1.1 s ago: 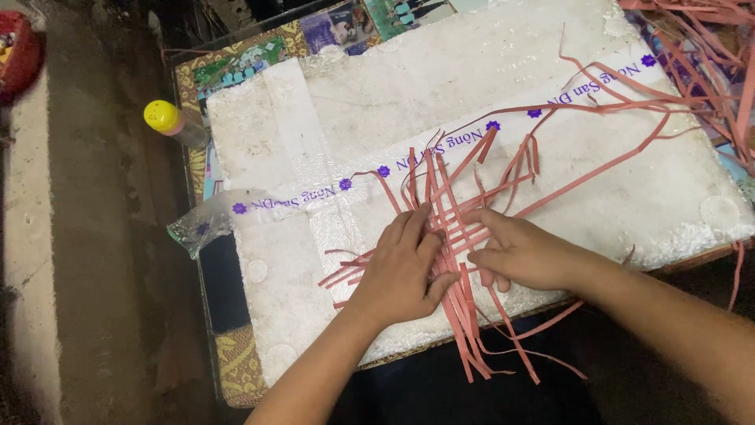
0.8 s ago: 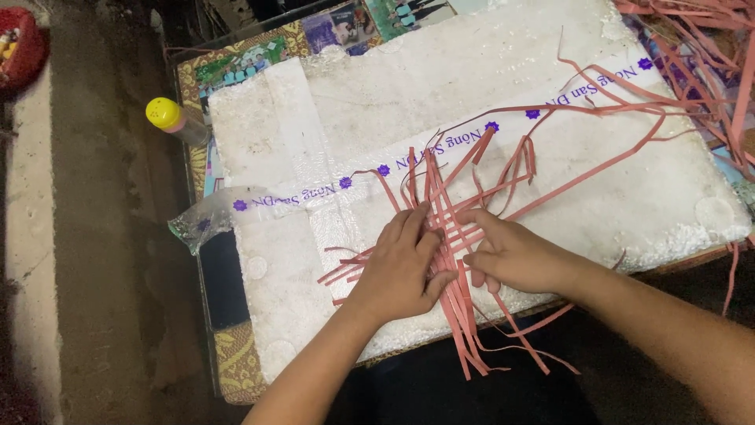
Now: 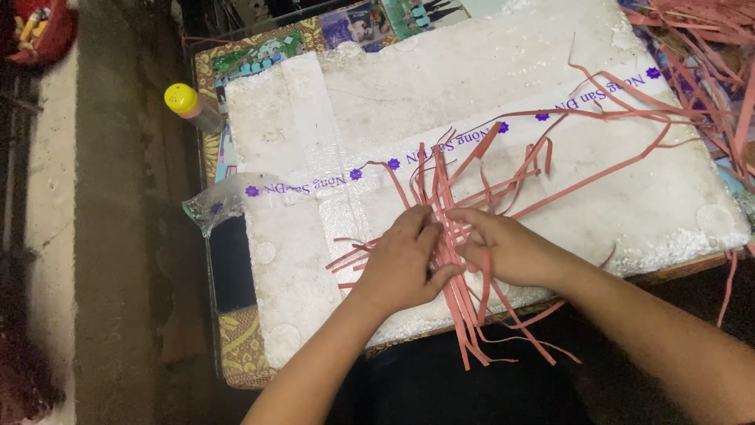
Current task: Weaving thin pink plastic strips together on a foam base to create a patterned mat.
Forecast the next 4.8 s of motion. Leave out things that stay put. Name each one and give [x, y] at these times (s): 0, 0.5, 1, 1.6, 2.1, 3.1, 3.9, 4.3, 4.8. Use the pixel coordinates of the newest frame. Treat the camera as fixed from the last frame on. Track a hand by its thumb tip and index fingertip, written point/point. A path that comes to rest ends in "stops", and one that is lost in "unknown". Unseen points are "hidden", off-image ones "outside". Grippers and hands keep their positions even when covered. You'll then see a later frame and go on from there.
right hand: [465, 252]/[450, 220] [462, 242]/[452, 215] [471, 235]/[454, 213] [472, 237]/[450, 215] [483, 271]/[468, 229] [476, 263]/[463, 234] [459, 274]/[434, 259] [471, 258]/[462, 213] [474, 236]/[457, 215]

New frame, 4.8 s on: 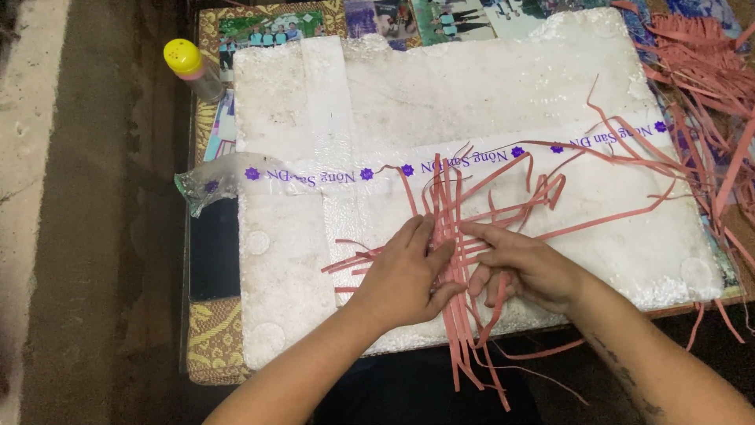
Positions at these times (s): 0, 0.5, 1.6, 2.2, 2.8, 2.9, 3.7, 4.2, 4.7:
left hand: [459, 288]/[450, 245] [460, 287]/[452, 245] [462, 284]/[459, 241] [464, 284]/[460, 240] [466, 281]/[463, 243] [466, 282]/[463, 243] [436, 294]/[438, 282] [430, 298]/[438, 281] [425, 290]/[432, 281]
right hand: [484, 255]/[464, 230] [494, 253]/[464, 231] [483, 282]/[463, 251] [492, 279]/[464, 252] [485, 285]/[480, 283] [482, 282]/[476, 277] [480, 285]/[474, 282] [464, 289]/[463, 282] [464, 281]/[466, 282]

